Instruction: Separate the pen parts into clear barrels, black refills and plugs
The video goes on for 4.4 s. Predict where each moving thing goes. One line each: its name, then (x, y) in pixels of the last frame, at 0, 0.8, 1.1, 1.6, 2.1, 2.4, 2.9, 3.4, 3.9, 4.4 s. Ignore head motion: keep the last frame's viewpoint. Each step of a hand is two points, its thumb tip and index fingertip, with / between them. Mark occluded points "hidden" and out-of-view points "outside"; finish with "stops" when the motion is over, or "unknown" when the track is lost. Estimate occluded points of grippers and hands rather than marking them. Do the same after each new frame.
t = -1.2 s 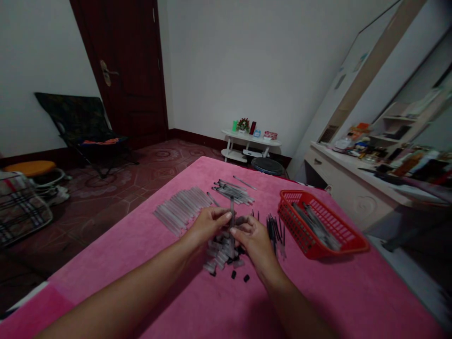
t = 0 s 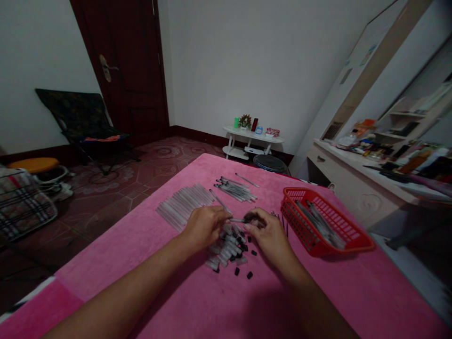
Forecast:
clear pen barrel: (234, 220) (234, 224) (235, 223) (215, 223) (234, 217) (236, 211) (256, 211) (281, 204) (268, 212) (279, 209)
black pen refill: hidden hidden hidden hidden hidden hidden (234, 220) (213, 205) (218, 213) (254, 228)
left hand: (224, 223)/(232, 223) (226, 224)/(230, 229) (229, 222)/(226, 233) (222, 204)/(223, 208) (223, 205)/(222, 205) (227, 208)/(224, 205) (235, 223)/(238, 226) (203, 202)/(206, 204) (207, 206)/(212, 207) (255, 223)/(258, 226)
right hand: (245, 223)/(246, 224) (244, 223)/(245, 229) (249, 222)/(245, 225) (252, 215)/(249, 221) (237, 223)/(238, 230) (250, 214)/(251, 221) (277, 204)/(277, 209) (306, 196)/(303, 203) (287, 200)/(286, 207) (302, 195)/(300, 201)

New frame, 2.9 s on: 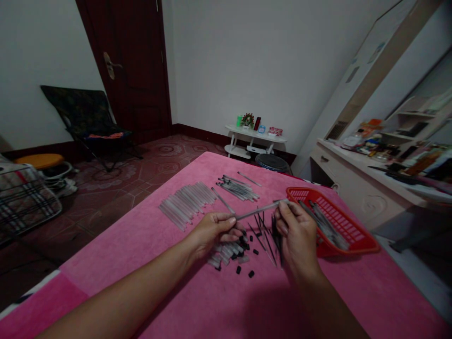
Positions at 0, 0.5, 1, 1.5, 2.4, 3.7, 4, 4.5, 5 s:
clear pen barrel: (258, 210) (284, 204) (271, 212) (281, 209) (282, 208) (288, 249) stops
black pen refill: (237, 218) (215, 203) (220, 212) (257, 227) hidden hidden hidden hidden hidden
left hand: (238, 221)/(240, 225) (205, 200)/(208, 202) (209, 205)/(214, 206) (257, 223)/(261, 225) (272, 222)/(270, 214) (219, 231)/(206, 241) (199, 203)/(200, 208) (184, 205)/(199, 205) (193, 212)/(206, 209)
right hand: (281, 203)/(281, 208) (311, 196)/(308, 203) (291, 200)/(290, 206) (307, 195)/(305, 201) (308, 196)/(306, 201) (238, 242)/(236, 248) (237, 236)/(236, 241) (236, 240)/(228, 236) (240, 236)/(231, 232)

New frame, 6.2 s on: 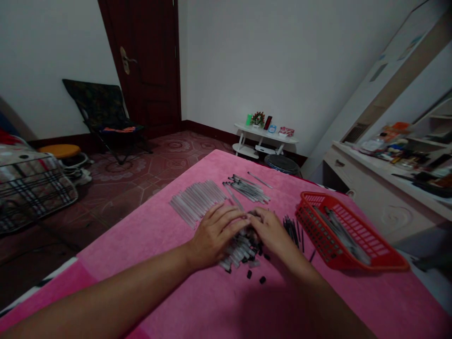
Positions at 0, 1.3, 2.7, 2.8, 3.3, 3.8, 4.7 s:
clear pen barrel: (234, 197) (245, 212) (241, 217) (241, 217) (242, 218) (241, 217) (205, 193)
left hand: (234, 235)/(249, 222) (242, 200)/(240, 200) (240, 205)/(236, 205) (240, 205)/(236, 205) (241, 205)/(237, 205) (240, 205)/(237, 205) (218, 177)/(219, 178)
right hand: (247, 215)/(247, 222) (261, 223)/(257, 234) (253, 232)/(255, 235) (253, 232)/(254, 234) (256, 230)/(255, 240) (253, 233)/(254, 233) (267, 226)/(264, 231)

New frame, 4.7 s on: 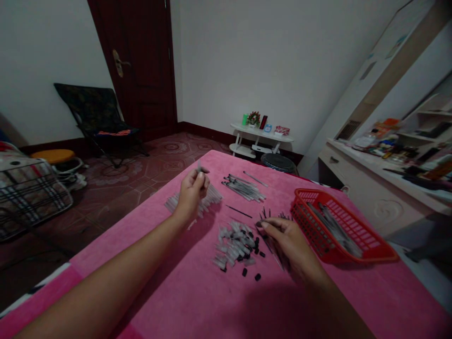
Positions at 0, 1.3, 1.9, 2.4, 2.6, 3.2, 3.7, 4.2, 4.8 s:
clear pen barrel: (200, 193) (215, 202) (223, 211) (223, 225) (224, 223) (227, 222) (227, 222) (231, 222) (224, 201)
black pen refill: (239, 212) (233, 219) (273, 236) (277, 242) hidden hidden hidden hidden hidden
left hand: (211, 177)/(212, 178) (233, 202)/(226, 209) (245, 206)/(244, 208) (236, 209)/(236, 207) (233, 204)/(235, 206) (227, 197)/(237, 204) (227, 197)/(236, 204) (230, 199)/(237, 204) (245, 211)/(248, 200)
right hand: (260, 223)/(257, 228) (252, 226)/(249, 232) (270, 226)/(263, 222) (283, 229)/(271, 222) (275, 224)/(271, 224) (290, 206)/(262, 219) (290, 205)/(265, 218) (244, 247)/(235, 239) (253, 231)/(250, 226)

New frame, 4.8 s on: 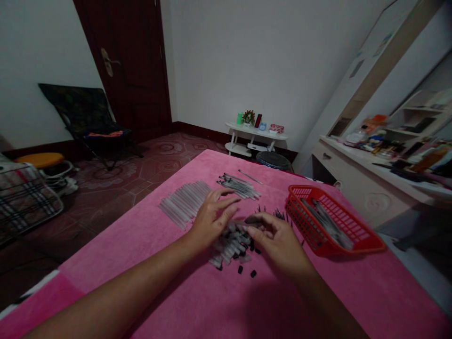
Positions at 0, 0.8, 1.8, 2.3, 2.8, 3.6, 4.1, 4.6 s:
clear pen barrel: (218, 200) (187, 193) hidden hidden hidden hidden hidden hidden
clear pen barrel: hidden hidden hidden hidden (235, 191) (219, 212) (221, 213) (212, 196)
left hand: (238, 210)/(242, 198) (191, 183)/(182, 172) (179, 176)/(179, 175) (171, 175)/(179, 181) (174, 175)/(179, 175) (225, 218)/(230, 215) (218, 213)/(217, 217) (207, 186)/(206, 186)
right hand: (247, 229)/(244, 224) (247, 227)/(246, 213) (242, 200)/(239, 194) (242, 200)/(242, 196) (246, 203)/(245, 200) (236, 217)/(241, 238) (245, 218)/(243, 226) (232, 226)/(230, 224)

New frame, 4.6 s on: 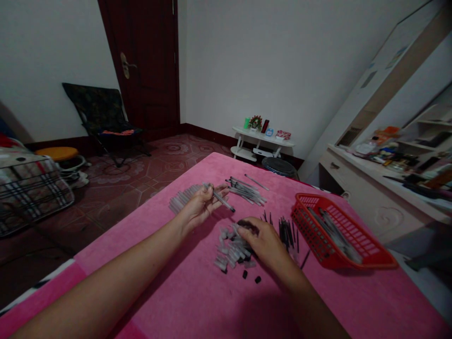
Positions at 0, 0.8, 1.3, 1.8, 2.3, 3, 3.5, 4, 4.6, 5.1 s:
clear pen barrel: (221, 199) (228, 207) (228, 208) (229, 208) (230, 210) (219, 198) (224, 202) (218, 197) (218, 197) (215, 195)
black pen refill: hidden hidden hidden hidden hidden hidden (247, 215) (289, 216) (284, 214) (280, 244)
left hand: (216, 188)/(216, 188) (225, 197)/(222, 198) (225, 197)/(221, 198) (224, 197)/(222, 197) (227, 198)/(224, 198) (216, 189)/(215, 193) (220, 193)/(218, 196) (213, 188)/(215, 191) (213, 189)/(215, 192) (212, 185)/(212, 188)
right hand: (239, 229)/(237, 228) (244, 219)/(241, 235) (240, 225)/(242, 228) (244, 220)/(241, 232) (241, 225)/(242, 237) (248, 224)/(249, 232) (251, 215)/(251, 220) (298, 204)/(300, 209) (287, 220)/(280, 215) (289, 245)/(278, 235)

